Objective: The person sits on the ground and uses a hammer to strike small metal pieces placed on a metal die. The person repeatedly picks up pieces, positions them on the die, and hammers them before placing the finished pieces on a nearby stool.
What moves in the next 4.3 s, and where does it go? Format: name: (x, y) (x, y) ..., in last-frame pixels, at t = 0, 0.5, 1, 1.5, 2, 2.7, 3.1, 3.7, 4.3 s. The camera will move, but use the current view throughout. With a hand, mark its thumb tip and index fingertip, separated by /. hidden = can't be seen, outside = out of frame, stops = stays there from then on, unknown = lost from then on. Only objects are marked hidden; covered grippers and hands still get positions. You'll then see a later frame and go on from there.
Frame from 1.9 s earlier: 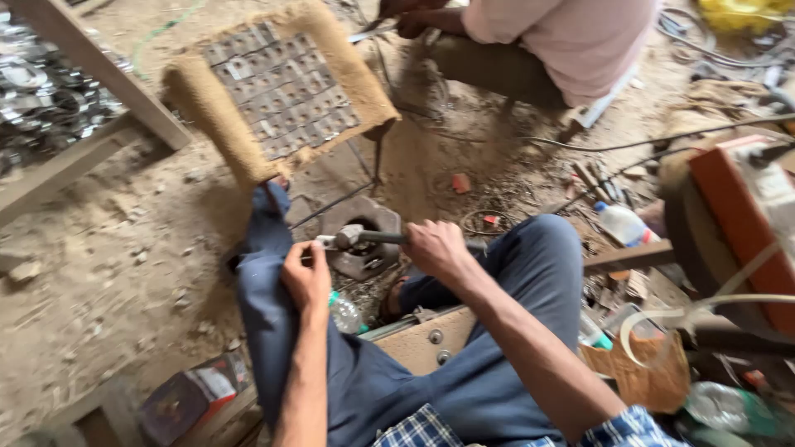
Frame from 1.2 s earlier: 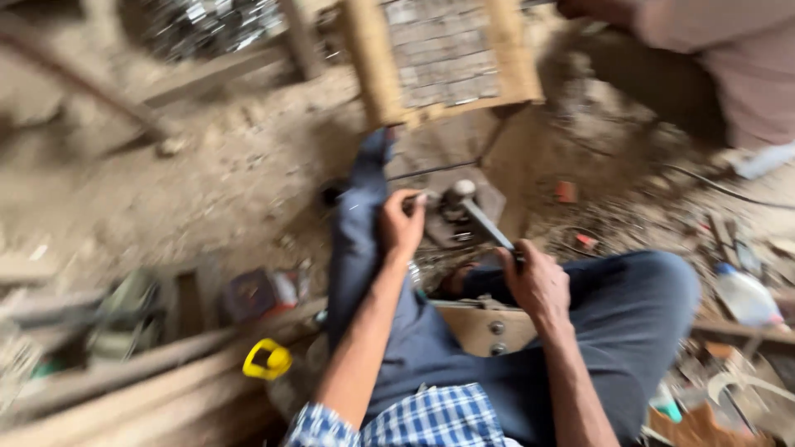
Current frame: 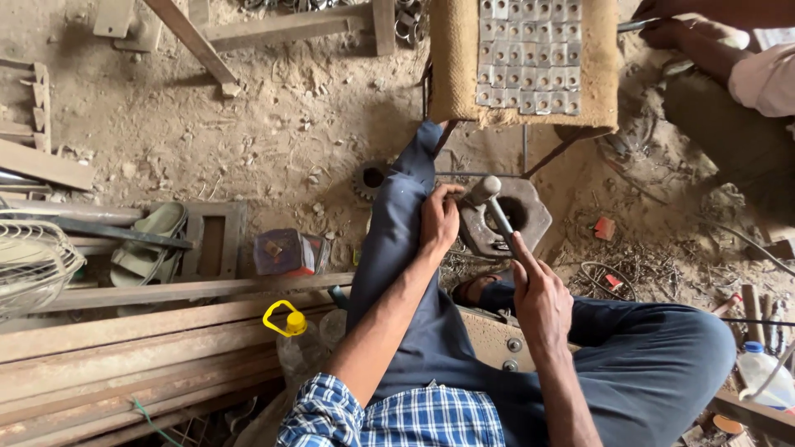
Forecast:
ball-peen hammer: (499, 217) (514, 221) (508, 222) (542, 227) (539, 228) (539, 229) (523, 221) (500, 222) (525, 233)
small square metal plate with hole: (463, 197) (482, 206) (476, 211) (468, 203) (471, 202) (472, 191) (458, 192) (460, 195) (470, 205)
left hand: (451, 193)/(462, 186) (447, 197)/(456, 182) (476, 212)/(476, 189) (475, 206)/(463, 199) (473, 205)/(470, 200) (475, 196)/(463, 200) (444, 178)/(453, 179) (451, 185)/(461, 182) (474, 209)/(465, 206)
right hand: (515, 263)/(519, 232) (521, 269)/(530, 241) (517, 268)/(523, 238) (543, 275)/(554, 248) (539, 275)/(552, 245) (539, 273)/(552, 244) (532, 271)/(539, 242) (514, 267)/(515, 233) (533, 280)/(541, 250)

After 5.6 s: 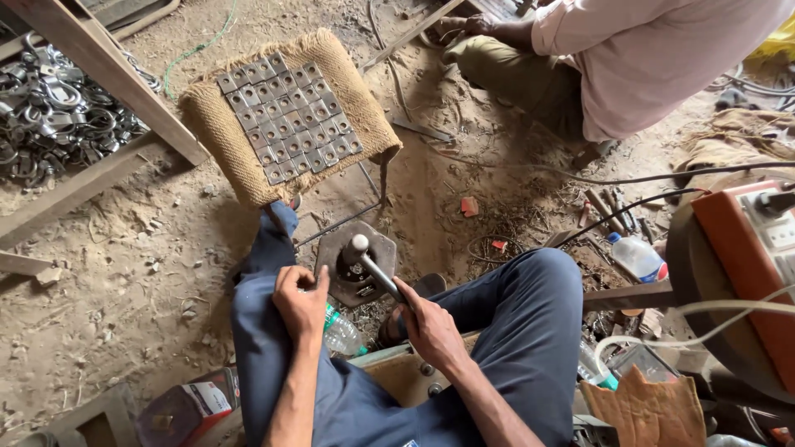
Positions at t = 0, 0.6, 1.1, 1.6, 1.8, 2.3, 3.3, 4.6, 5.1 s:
ball-peen hammer: (378, 271) (377, 272) (379, 272) (380, 270) (380, 272) (382, 275) (362, 290) (387, 267) (381, 275)
small square metal plate with hole: (312, 283) (323, 279) (324, 275) (310, 276) (309, 275) (314, 273) (322, 275) (318, 268) (323, 268)
left hand: (324, 269)/(309, 284) (340, 275)/(323, 275) (339, 277)/(322, 268) (323, 269)/(314, 268) (321, 271)/(316, 269) (326, 263)/(319, 260) (329, 269)/(304, 264) (328, 266)/(304, 259) (334, 269)/(307, 255)
right hand: (405, 310)/(399, 275) (403, 310)/(398, 274) (398, 309)/(400, 295) (395, 309)/(398, 295) (395, 310)/(394, 297) (404, 307)/(406, 310) (390, 315)/(402, 327) (415, 291)/(418, 306) (409, 299)/(410, 322)

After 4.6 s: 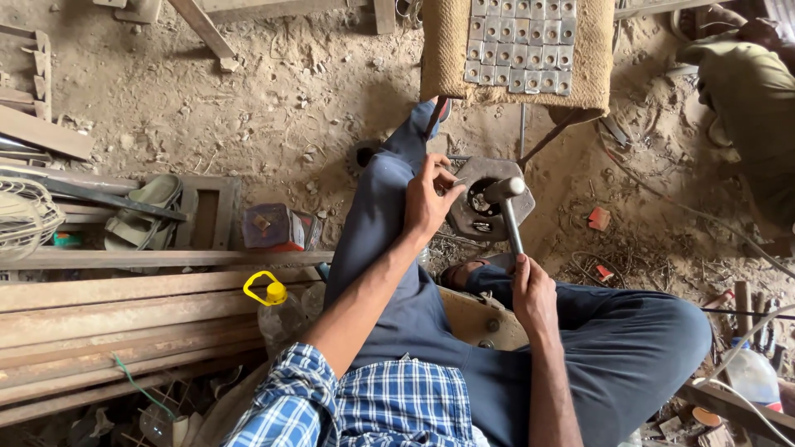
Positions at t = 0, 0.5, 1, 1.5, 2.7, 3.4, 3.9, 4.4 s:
ball-peen hammer: (511, 220) (500, 223) (496, 207) (509, 193) (505, 208) (486, 218) (492, 207) (498, 201)
right hand: (524, 256)/(513, 271) (514, 259)/(497, 279) (499, 254)/(505, 268) (509, 245)/(513, 256) (510, 253)/(507, 260) (492, 257)/(500, 266) (503, 249)/(507, 259) (510, 247)/(509, 261)

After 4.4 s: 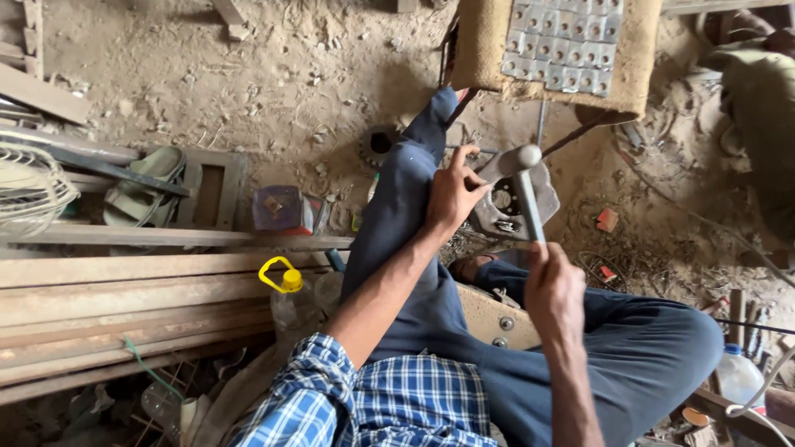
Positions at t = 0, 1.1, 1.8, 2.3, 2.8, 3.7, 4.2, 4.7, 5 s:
ball-peen hammer: (528, 201) (515, 200) (526, 224) stops
left hand: (492, 184)/(479, 148) (491, 185)/(478, 146) (483, 176)/(480, 171) (487, 175)/(484, 170) (476, 174)/(468, 173) (483, 185)/(475, 178) (486, 184)/(476, 166) (491, 182)/(481, 167) (487, 181)/(479, 158)
right hand: (537, 249)/(533, 263) (522, 251)/(523, 268) (537, 262)/(532, 276) stops

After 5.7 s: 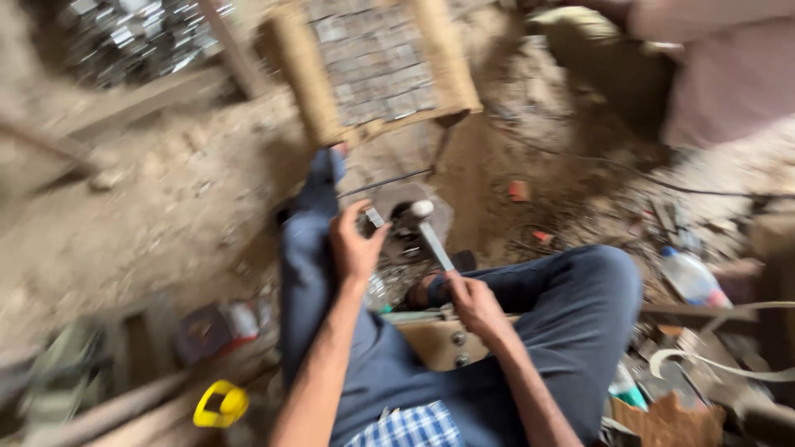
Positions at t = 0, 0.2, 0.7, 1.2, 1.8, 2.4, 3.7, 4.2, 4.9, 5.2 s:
ball-peen hammer: (432, 238) (432, 237) (420, 230) (420, 219) (411, 233) (454, 221) (423, 246) stops
small square metal plate with hole: (374, 217) (374, 217) (380, 213) (383, 211) (384, 211) (349, 211) (341, 226) (343, 223) (339, 220) (349, 227)
left hand: (388, 227)/(367, 204) (388, 223)/(368, 206) (393, 221)/(374, 199) (394, 221)/(376, 199) (395, 221)/(377, 198) (363, 211)/(353, 195) (358, 221)/(357, 222) (354, 218)/(355, 214) (350, 226)/(348, 214) (357, 238)/(359, 224)
right hand: (450, 273)/(447, 297) (451, 272)/(456, 297) (443, 266)/(454, 293) (440, 257)/(447, 287) (435, 267)/(444, 296) (475, 262)/(474, 295) (445, 276)/(451, 298) stops

